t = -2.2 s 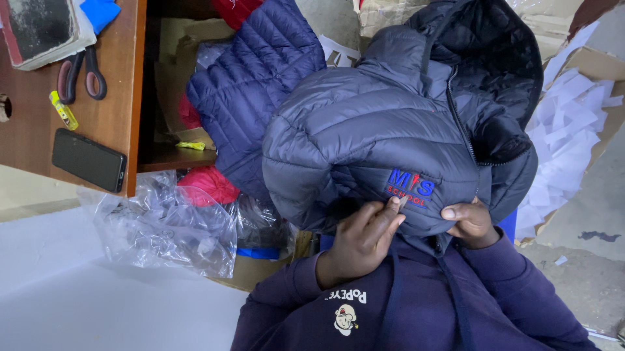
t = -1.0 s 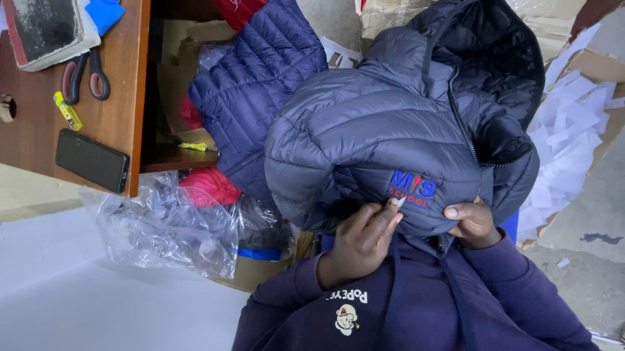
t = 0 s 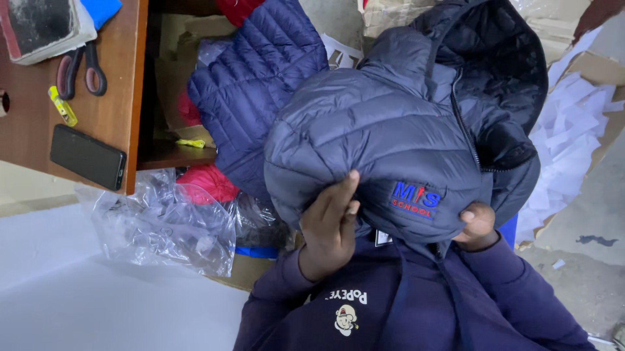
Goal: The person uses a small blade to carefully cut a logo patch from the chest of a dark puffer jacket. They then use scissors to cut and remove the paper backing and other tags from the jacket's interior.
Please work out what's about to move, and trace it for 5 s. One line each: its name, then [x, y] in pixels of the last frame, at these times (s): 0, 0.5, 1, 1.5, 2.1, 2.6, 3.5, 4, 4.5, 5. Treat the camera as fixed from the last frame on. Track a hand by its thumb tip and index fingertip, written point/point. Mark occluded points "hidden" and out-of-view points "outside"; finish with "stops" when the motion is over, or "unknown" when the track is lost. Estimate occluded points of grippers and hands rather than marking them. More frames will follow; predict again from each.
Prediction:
pink thread snips: [393, 237] [381, 210] [382, 176] [385, 188] [395, 192] [392, 194] [394, 188] stops
left hand: [354, 204]/[355, 170] [392, 202]/[402, 170] [379, 193]/[385, 149] [375, 202]/[402, 184] [394, 205]/[407, 186] [396, 202]/[409, 185] [394, 196]/[408, 185] [393, 197]/[405, 187] [395, 197]/[408, 186] [398, 197]/[411, 184]

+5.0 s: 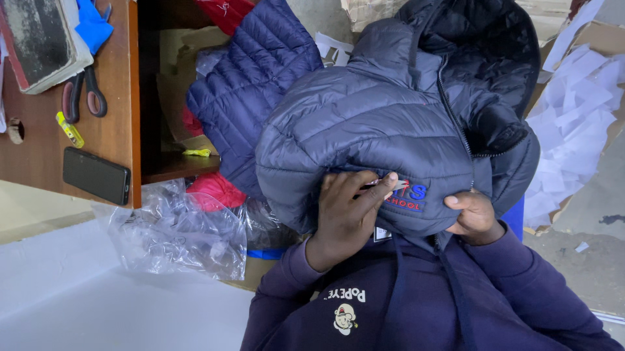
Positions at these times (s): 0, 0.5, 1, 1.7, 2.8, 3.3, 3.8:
pink thread snips: [383, 183] [382, 183] [381, 182] [363, 194] [371, 189] [272, 200] [109, 130]
left hand: [386, 192]/[397, 179] [384, 188]/[396, 180] [377, 189]/[396, 180] [383, 194]/[381, 164] [377, 197]/[370, 166] [267, 210]/[286, 166] [114, 132]/[119, 130]
right hand: [447, 197]/[418, 172] [446, 198]/[418, 170] [445, 197]/[418, 170] [445, 195]/[422, 169] [447, 182]/[421, 167] [448, 178]/[427, 161] [423, 208]/[420, 174]

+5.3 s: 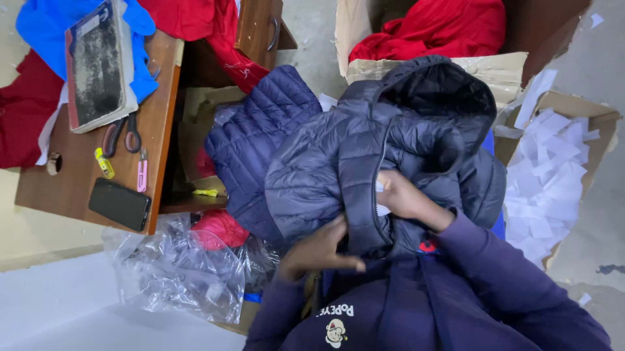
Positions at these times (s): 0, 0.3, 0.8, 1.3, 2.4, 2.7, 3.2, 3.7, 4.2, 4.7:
dark grey hooded puffer jacket: [391, 158] [389, 163] [402, 160] [403, 161] [400, 161] [401, 161] [401, 161] [397, 161] [398, 156] [391, 157]
white paper backing sheet: [381, 200] [383, 201] [385, 204] [402, 196] [399, 205] [397, 204] [404, 202] [405, 196] [405, 193] [400, 195]
narrow white paper strip: hidden hidden hidden hidden hidden hidden [374, 167] [354, 196] [399, 254] [347, 211]
left hand: [364, 271]/[368, 212] [406, 253]/[405, 251] [362, 198]/[349, 184] [364, 207]/[368, 214] [374, 202]/[370, 198] [374, 204]/[374, 206] [351, 180]/[363, 168] [363, 210]/[348, 215] [375, 249]/[379, 250] [366, 211]/[362, 219]
right hand: [362, 200]/[359, 195] [365, 224]/[369, 226] [408, 195]/[411, 186] [466, 151]/[405, 152] [369, 211]/[385, 195] [373, 207]/[385, 201] [394, 198]/[402, 191] [400, 200]/[394, 177] [400, 196]/[403, 181] [393, 208]/[406, 194]

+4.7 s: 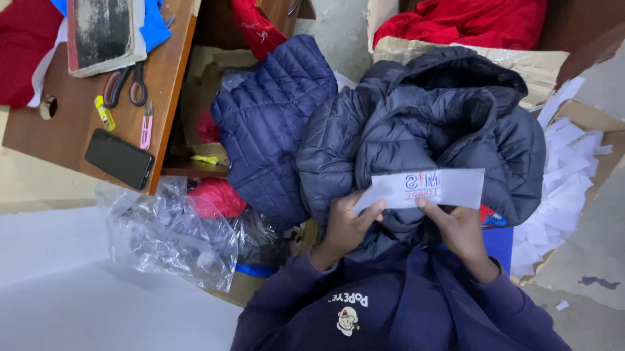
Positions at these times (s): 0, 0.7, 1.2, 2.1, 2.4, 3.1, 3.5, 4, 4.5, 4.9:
large black and red scissors: [132, 74] [132, 74] [129, 72] [149, 113] [387, 174] [382, 222] [369, 232] [378, 217] [382, 166] [368, 164]
white paper backing sheet: [422, 189] [449, 193] [442, 195] [430, 187] [428, 183] [435, 181] [431, 182] [416, 202] [409, 192] [412, 179]
narrow white paper strip: [367, 200] [324, 164] [268, 173] stops
left hand: [386, 201]/[380, 209] [337, 179]/[337, 175] [147, 112]/[139, 88] [151, 170]/[157, 149] [372, 232]/[377, 210] [369, 267]/[363, 262] [346, 275]/[339, 270] [361, 258]/[347, 254] [379, 202]/[364, 188] [373, 199]/[366, 183]
right hand: [412, 202]/[426, 189] [427, 198]/[429, 211] [421, 206]/[423, 221] [406, 194]/[403, 211] [403, 186]/[399, 204] [424, 183]/[416, 202] [424, 187]/[421, 212] [396, 209]/[396, 224] [379, 220]/[379, 213] [478, 174]/[465, 170]

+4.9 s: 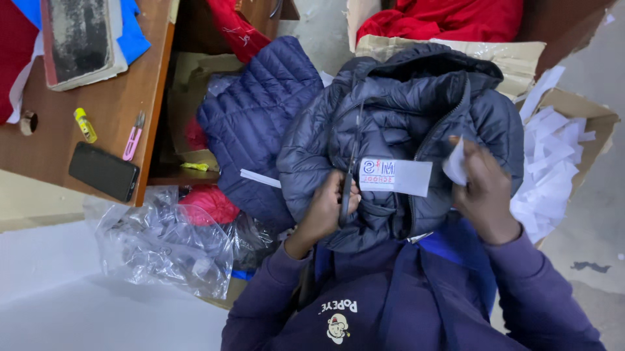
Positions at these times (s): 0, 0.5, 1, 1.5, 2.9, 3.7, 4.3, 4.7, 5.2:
dark grey hooded puffer jacket: [400, 144] [396, 141] [394, 140] [389, 138] [385, 131] [387, 132] [392, 139] [395, 139] [390, 139]
large black and red scissors: [352, 164] [353, 163] [361, 206] [363, 207] [362, 177] [362, 189] [335, 145] [330, 152] [323, 136]
white paper backing sheet: [396, 176] [393, 179] [390, 152] [384, 143] [382, 160] [385, 183] [400, 168] [376, 191] [373, 171]
left hand: [359, 198]/[353, 183] [359, 196]/[352, 182] [378, 240]/[376, 233] [355, 245]/[348, 226] [360, 224]/[354, 217] [361, 222]/[354, 225] [358, 172]/[337, 157] [351, 192]/[345, 177] [334, 165]/[315, 160]
right hand: [459, 168]/[446, 165] [425, 187]/[408, 175] [382, 152]/[385, 159] [390, 132]/[384, 137] [385, 146]/[378, 147] [381, 181]/[380, 183] [384, 183]/[385, 180] [378, 193]/[377, 182] [362, 164]/[363, 175]

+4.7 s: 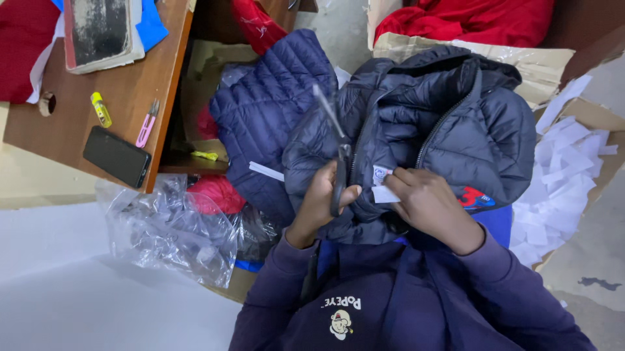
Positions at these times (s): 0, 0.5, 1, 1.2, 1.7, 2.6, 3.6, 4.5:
dark grey hooded puffer jacket: [410, 142] [404, 141] [402, 135] [403, 137] [405, 139] [411, 145] [406, 145] [397, 135]
large black and red scissors: [342, 151] [336, 134] [347, 227] [334, 223] [355, 140] [337, 143] [451, 169] [388, 158]
white paper backing sheet: [386, 194] [385, 173] [381, 149] [380, 152] [384, 167] [532, 192] hidden hidden
left hand: [361, 192]/[355, 177] [346, 165]/[326, 157] [341, 273]/[343, 265] [336, 264]/[333, 265] [377, 169]/[364, 151] [368, 179]/[358, 153] [433, 190]/[432, 178] [415, 202]/[410, 187]
right hand: [388, 196]/[388, 185] [374, 165]/[374, 176] [378, 138]/[372, 149] [376, 139]/[378, 160] [379, 158]/[377, 176] [513, 178]/[528, 168] [491, 197]/[493, 202] [456, 175]/[445, 182]

